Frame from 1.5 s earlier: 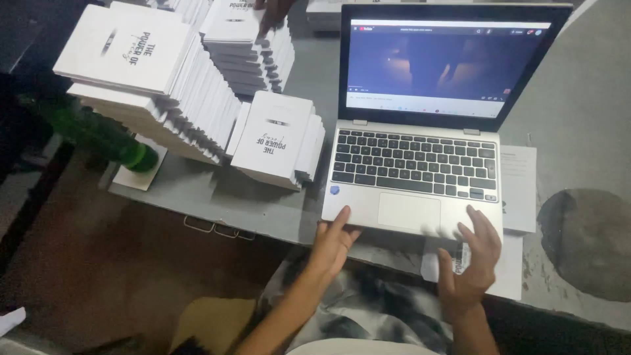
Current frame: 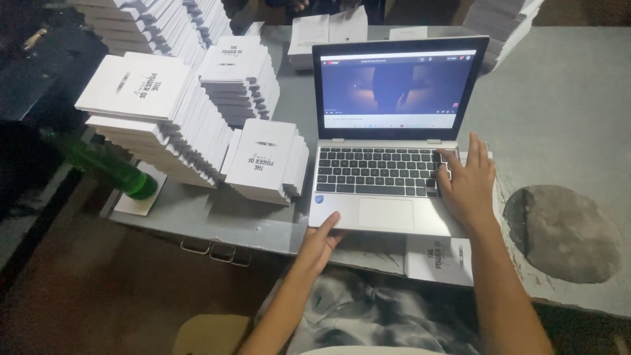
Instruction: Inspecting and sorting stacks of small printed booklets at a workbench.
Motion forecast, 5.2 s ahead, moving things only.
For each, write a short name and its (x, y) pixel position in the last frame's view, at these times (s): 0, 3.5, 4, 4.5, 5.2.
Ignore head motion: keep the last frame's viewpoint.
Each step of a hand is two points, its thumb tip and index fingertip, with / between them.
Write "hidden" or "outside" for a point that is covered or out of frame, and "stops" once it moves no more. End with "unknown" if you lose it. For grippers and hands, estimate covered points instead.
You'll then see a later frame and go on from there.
silver laptop: (386, 150) outside (26, 239) hidden hidden
left hand: (339, 217)/(334, 212) outside (25, 290)/(19, 287) (126, 290)/(135, 277) (414, 262)/(405, 233)

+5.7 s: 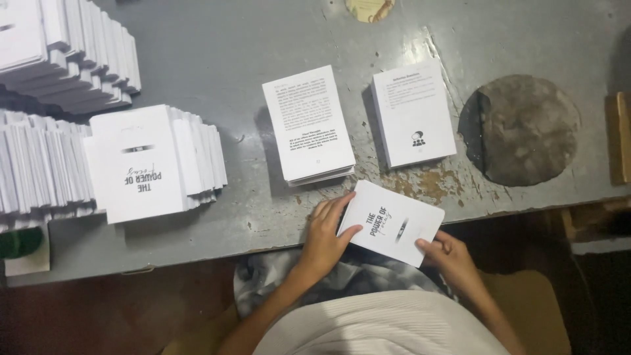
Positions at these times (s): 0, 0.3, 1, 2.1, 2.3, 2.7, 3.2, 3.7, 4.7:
white booklet with title page: (392, 223) (394, 230) (296, 247) (326, 218) (326, 221) (332, 213) (339, 211) (335, 210) (280, 229)
left hand: (359, 228)/(350, 194) (336, 241)/(315, 207) (290, 264)/(292, 241) (304, 233)/(284, 213) (298, 233)/(287, 224) (306, 236)/(288, 223) (302, 231)/(292, 227) (297, 229)/(292, 219) (242, 247)/(253, 230)
right hand: (419, 247)/(415, 234) (424, 261)/(428, 254) (326, 287)/(316, 268) (345, 221)/(348, 214) (344, 220)/(348, 212) (353, 213)/(349, 198) (363, 201)/(354, 196) (349, 214)/(352, 197) (307, 272)/(305, 224)

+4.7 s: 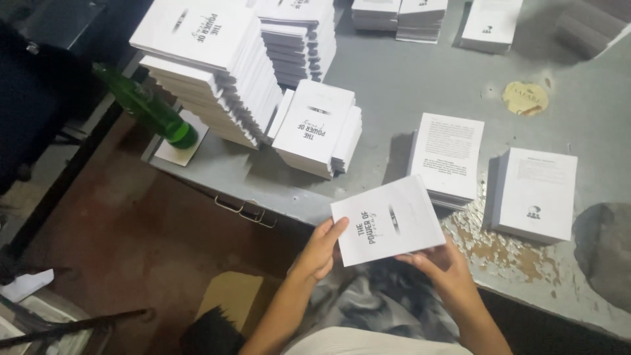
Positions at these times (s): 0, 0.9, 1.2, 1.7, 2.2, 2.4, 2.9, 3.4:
white booklet with title page: (387, 221) (382, 223) (373, 218) (386, 225) (413, 224) (398, 228) (409, 229) (409, 239)
left hand: (346, 221)/(354, 216) (375, 225)/(371, 219) (379, 228)/(373, 216) (378, 225)/(373, 218) (370, 245)/(367, 222) (367, 235)/(365, 225) (383, 234)/(381, 204) (374, 238)/(375, 227)
right hand: (411, 256)/(416, 225) (401, 234)/(410, 202) (395, 244)/(379, 209) (396, 239)/(399, 227) (405, 244)/(415, 230) (408, 243)/(414, 235) (425, 249)/(454, 208) (429, 244)/(424, 247)

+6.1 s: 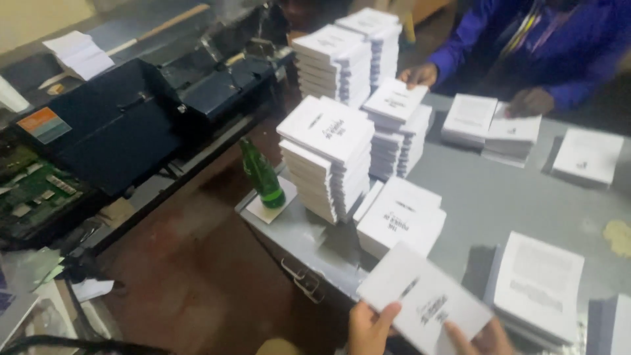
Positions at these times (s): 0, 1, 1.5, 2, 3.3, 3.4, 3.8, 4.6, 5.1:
white booklet with title page: (426, 300) (409, 213) stops
bundle of pages with dense text: (537, 284) (537, 284) (537, 284) (537, 284) (537, 284) (537, 284) (537, 284) (563, 275) (555, 276)
left hand: (398, 304)/(392, 295) (377, 211)/(365, 204) (374, 213)/(363, 207) (376, 234)/(361, 222) (369, 241)/(366, 229) (366, 243)/(364, 234) (433, 270)/(450, 272) (554, 282)/(564, 288) (558, 277)/(561, 290)
right hand: (446, 322)/(461, 306) (433, 222)/(456, 210) (435, 218)/(455, 214) (438, 226)/(454, 214) (504, 257)/(512, 241) (569, 284)/(572, 271) (629, 304)/outside (557, 290)/(566, 247) (568, 289)/(581, 283)

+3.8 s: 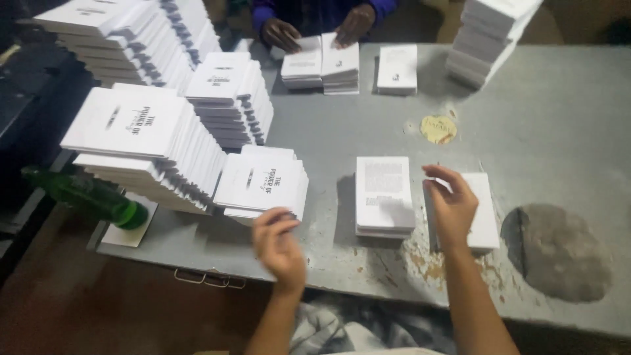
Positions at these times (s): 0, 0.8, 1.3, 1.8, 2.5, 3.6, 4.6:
bundle of pages with dense text: (384, 192) (395, 176) (387, 182) (385, 193) (385, 192) (370, 204) (324, 255)
left hand: (284, 226)/(295, 222) (390, 184)/(398, 186) (390, 180)/(396, 189) (389, 191)/(385, 177) (389, 179)/(388, 180) (372, 202)/(370, 188) (321, 231)/(329, 235)
right hand: (425, 183)/(429, 169) (399, 187)/(395, 151) (398, 186)/(402, 179) (391, 191)/(406, 190) (390, 187)/(402, 185) (388, 198)/(393, 185) (378, 257)/(377, 253)

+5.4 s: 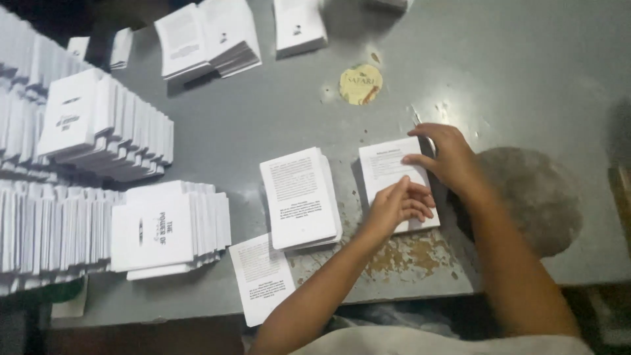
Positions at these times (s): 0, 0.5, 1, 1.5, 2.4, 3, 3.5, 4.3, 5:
bundle of pages with dense text: (263, 279) (263, 279) (263, 279) (263, 279) (263, 279) (270, 275) (278, 310) (285, 313) (302, 303)
bundle of pages with people icon: (397, 181) (389, 186) (391, 194) (393, 198) (404, 197) (344, 297) (320, 318) (275, 318) (293, 307)
left hand: (405, 176)/(428, 190) (391, 188)/(416, 186) (375, 199)/(390, 192) (374, 198)/(393, 192) (389, 200)/(413, 200) (246, 314)/(264, 315) outside/(278, 343) (264, 320)/(257, 313) (268, 318)/(253, 318)
right hand: (405, 162)/(409, 135) (410, 181)/(414, 171) (419, 190)/(426, 184) (421, 192)/(426, 186) (435, 192)/(426, 181) (356, 284)/(360, 262) (324, 297)/(334, 270) (299, 333)/(291, 302) (315, 306)/(318, 299)

